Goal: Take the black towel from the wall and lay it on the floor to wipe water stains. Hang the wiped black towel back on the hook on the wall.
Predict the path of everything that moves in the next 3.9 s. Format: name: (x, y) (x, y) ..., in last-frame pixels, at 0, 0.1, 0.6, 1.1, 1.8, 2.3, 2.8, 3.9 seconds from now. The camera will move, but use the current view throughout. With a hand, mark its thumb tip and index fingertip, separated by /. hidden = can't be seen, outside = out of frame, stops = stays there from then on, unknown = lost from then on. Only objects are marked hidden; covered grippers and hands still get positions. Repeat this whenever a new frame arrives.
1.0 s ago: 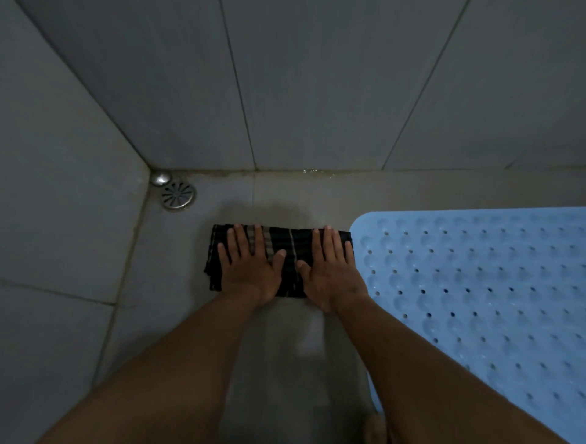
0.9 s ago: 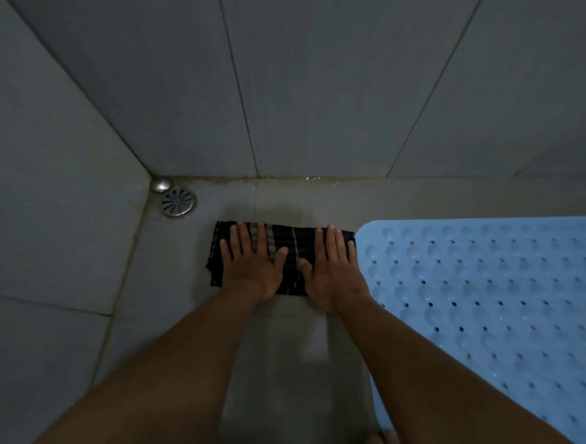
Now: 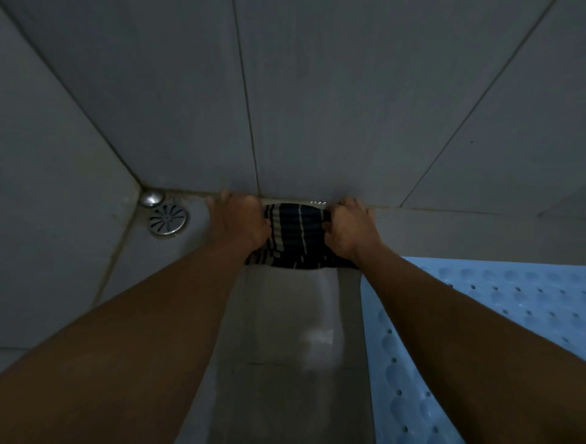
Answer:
black striped towel: (295, 235) (295, 234) (351, 62) hidden hidden hidden hidden hidden
left hand: (264, 216)/(256, 214) (262, 210)/(251, 209) (288, 27)/(274, 25) unknown
right hand: (327, 225)/(330, 210) (329, 218)/(334, 206) (457, 42)/(442, 29) unknown

